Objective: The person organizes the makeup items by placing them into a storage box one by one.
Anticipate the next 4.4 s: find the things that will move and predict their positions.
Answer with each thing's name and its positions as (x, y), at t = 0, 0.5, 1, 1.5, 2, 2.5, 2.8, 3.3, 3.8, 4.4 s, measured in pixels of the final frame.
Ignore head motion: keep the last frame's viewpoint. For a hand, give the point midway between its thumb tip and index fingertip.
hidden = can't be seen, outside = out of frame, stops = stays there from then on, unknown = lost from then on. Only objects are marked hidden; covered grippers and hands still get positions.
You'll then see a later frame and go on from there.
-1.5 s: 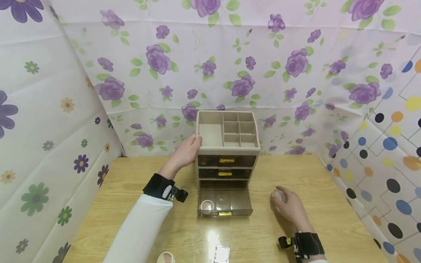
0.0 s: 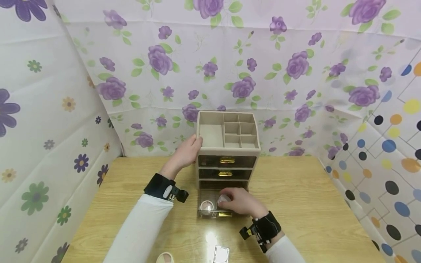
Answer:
right hand: (216, 197) (213, 201) (218, 197) (219, 196) (219, 195) (222, 196) (224, 197) (226, 200) (226, 212) (216, 238)

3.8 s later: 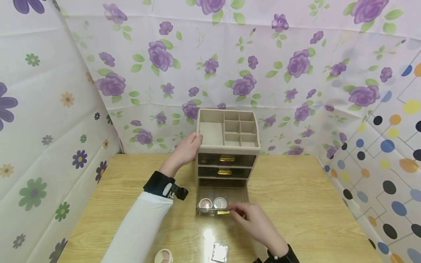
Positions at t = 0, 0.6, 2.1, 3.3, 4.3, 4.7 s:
square clear eyeshadow case: (220, 252) (220, 252) (219, 245) (224, 236) (236, 224) (238, 215)
right hand: (225, 210) (215, 235) (214, 237) (221, 229) (228, 222) (232, 212)

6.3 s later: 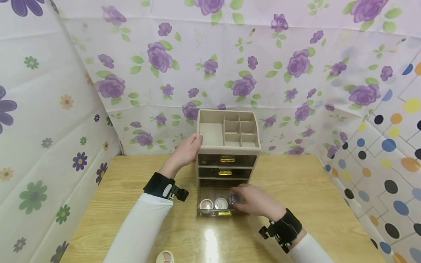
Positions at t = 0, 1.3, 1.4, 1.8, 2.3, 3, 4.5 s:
left hand: (201, 138) (201, 137) (201, 137) (200, 139) (200, 139) (199, 140) (173, 260)
right hand: (229, 195) (231, 203) (231, 203) (227, 200) (238, 163) (253, 143) (254, 143)

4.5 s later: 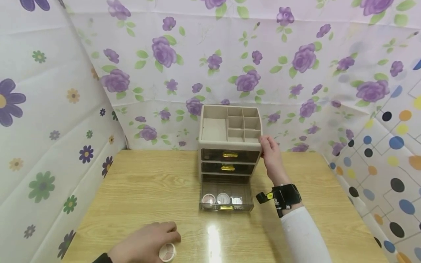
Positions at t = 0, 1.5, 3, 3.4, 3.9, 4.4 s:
round cream concealer palette: (167, 252) (200, 199) hidden hidden hidden (215, 186)
left hand: (175, 252) (204, 199) (213, 188) (214, 188) (222, 180) (231, 213)

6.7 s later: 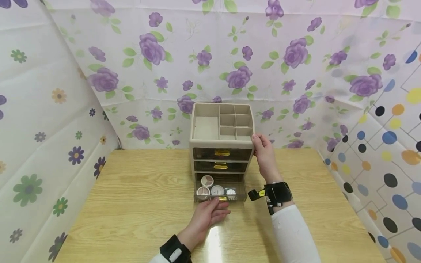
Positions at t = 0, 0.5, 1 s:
translucent drawer with gold handle: (220, 190) (219, 180) (219, 177)
left hand: (218, 198) (217, 183) (217, 176)

